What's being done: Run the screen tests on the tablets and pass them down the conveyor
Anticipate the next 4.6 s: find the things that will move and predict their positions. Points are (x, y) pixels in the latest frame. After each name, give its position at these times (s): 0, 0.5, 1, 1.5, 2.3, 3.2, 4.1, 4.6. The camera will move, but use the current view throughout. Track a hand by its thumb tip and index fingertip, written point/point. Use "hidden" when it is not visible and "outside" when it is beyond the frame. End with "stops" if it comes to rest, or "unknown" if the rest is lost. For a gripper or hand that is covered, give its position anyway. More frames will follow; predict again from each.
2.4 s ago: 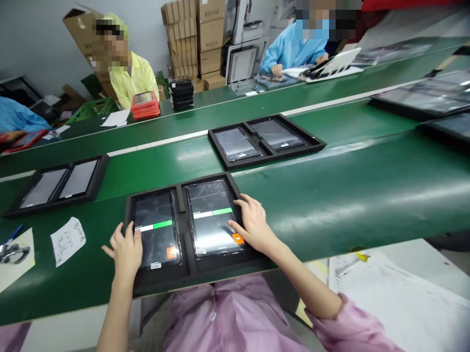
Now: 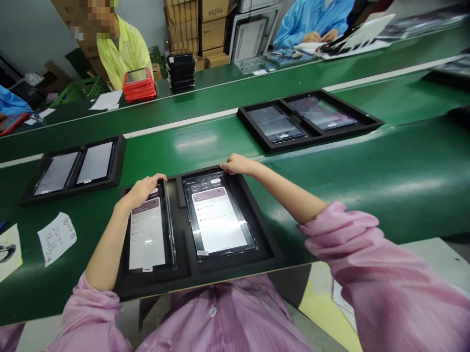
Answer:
left hand: (158, 179)/(167, 182) (153, 186)/(161, 179) (162, 185)/(166, 182) (166, 193)/(168, 181) (174, 193)/(169, 178) (170, 188)/(167, 180) (171, 191)/(169, 180) unknown
right hand: (219, 166)/(225, 174) (208, 178)/(215, 170) (209, 183)/(215, 171) (214, 186)/(217, 174) (237, 193)/(228, 188) (233, 191)/(226, 179) (237, 194)/(227, 184) (235, 192)/(226, 179)

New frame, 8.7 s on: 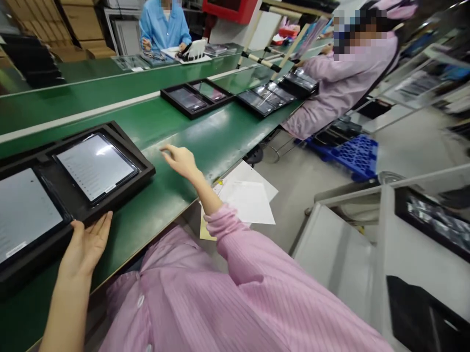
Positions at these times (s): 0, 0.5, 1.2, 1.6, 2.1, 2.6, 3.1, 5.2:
black foam tray with two tablets: (59, 191) (73, 188) (73, 188) (73, 188) (73, 188) (73, 188) (73, 188) (97, 216)
slim silver pen: (222, 188) (223, 186) (255, 217) (251, 216) (252, 216) (251, 216) (250, 216) (239, 186)
left hand: (78, 217)/(97, 211) (210, 234)/(214, 227) (230, 236)/(227, 222) stops
right hand: (164, 154)/(162, 151) (221, 187)/(220, 184) (235, 207)/(240, 213) (233, 211)/(239, 218) (234, 211)/(240, 219) (234, 211)/(240, 219) (235, 211)/(242, 218) (170, 191)/(162, 192)

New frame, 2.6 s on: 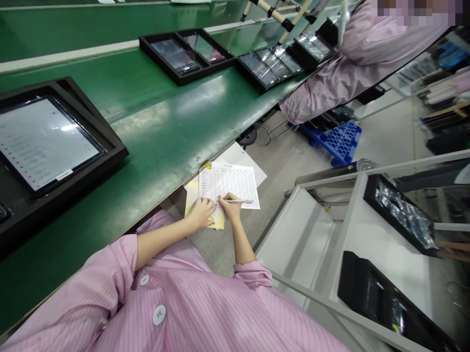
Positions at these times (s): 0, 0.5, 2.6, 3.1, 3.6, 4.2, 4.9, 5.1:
black foam tray with two tablets: (22, 168) (22, 168) (54, 205) (16, 178) (18, 137) (42, 142) (19, 140) (8, 141)
black foam tray with two tablets: (79, 93) (79, 93) (79, 93) (79, 93) (62, 181) (94, 176) (80, 172) (72, 173)
slim silver pen: (236, 200) (236, 200) (228, 169) stops
right hand: (220, 196)/(226, 203) (221, 195)/(228, 202) (143, 177)/(137, 176) (131, 155)/(128, 161) (88, 96)/(101, 116) (112, 106)/(120, 109) (89, 110)/(93, 109) (90, 115)/(95, 114)

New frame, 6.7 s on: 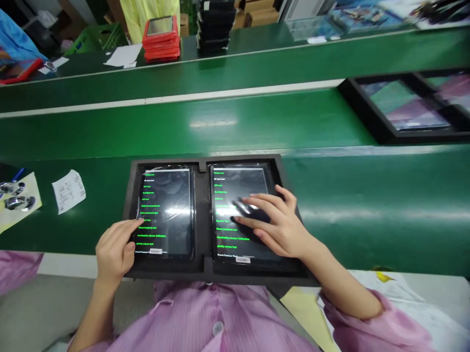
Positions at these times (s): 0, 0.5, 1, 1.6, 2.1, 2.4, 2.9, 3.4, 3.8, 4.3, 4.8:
left hand: (130, 240)/(143, 222) (153, 238)/(147, 203) (151, 234)/(149, 204) (196, 189)/(187, 182) (193, 192)/(184, 187) (180, 183)/(176, 180) (178, 169)/(183, 169) (185, 162)/(187, 167) (173, 168)/(181, 163) (178, 178)/(190, 161) (177, 155)/(184, 153)
right hand: (255, 229)/(234, 220) (258, 225)/(239, 204) (252, 230)/(240, 200) (245, 182)/(240, 169) (251, 184)/(248, 170) (291, 167)/(263, 172) (269, 161)/(261, 166) (250, 161)/(262, 166) (246, 170)/(260, 163) (245, 177)/(259, 164) (256, 155)/(258, 164)

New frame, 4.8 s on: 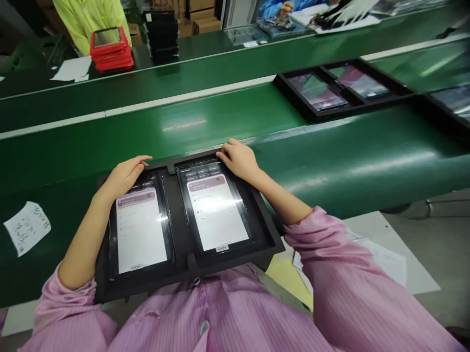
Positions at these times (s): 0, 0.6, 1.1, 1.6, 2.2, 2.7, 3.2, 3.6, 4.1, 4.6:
left hand: (144, 163)/(152, 160) (163, 187)/(162, 167) (162, 204)/(164, 169) (156, 219)/(164, 169) (167, 208)/(165, 195) (163, 192)/(165, 189) (160, 181)/(165, 189) (158, 183)/(165, 187) (152, 196)/(162, 187) (150, 187)/(162, 183)
right hand: (217, 150)/(222, 157) (239, 193)/(231, 194) (239, 200)/(223, 193) (235, 197)/(223, 199) (246, 188)/(235, 180) (245, 190)/(233, 177) (244, 189)/(230, 171) stops

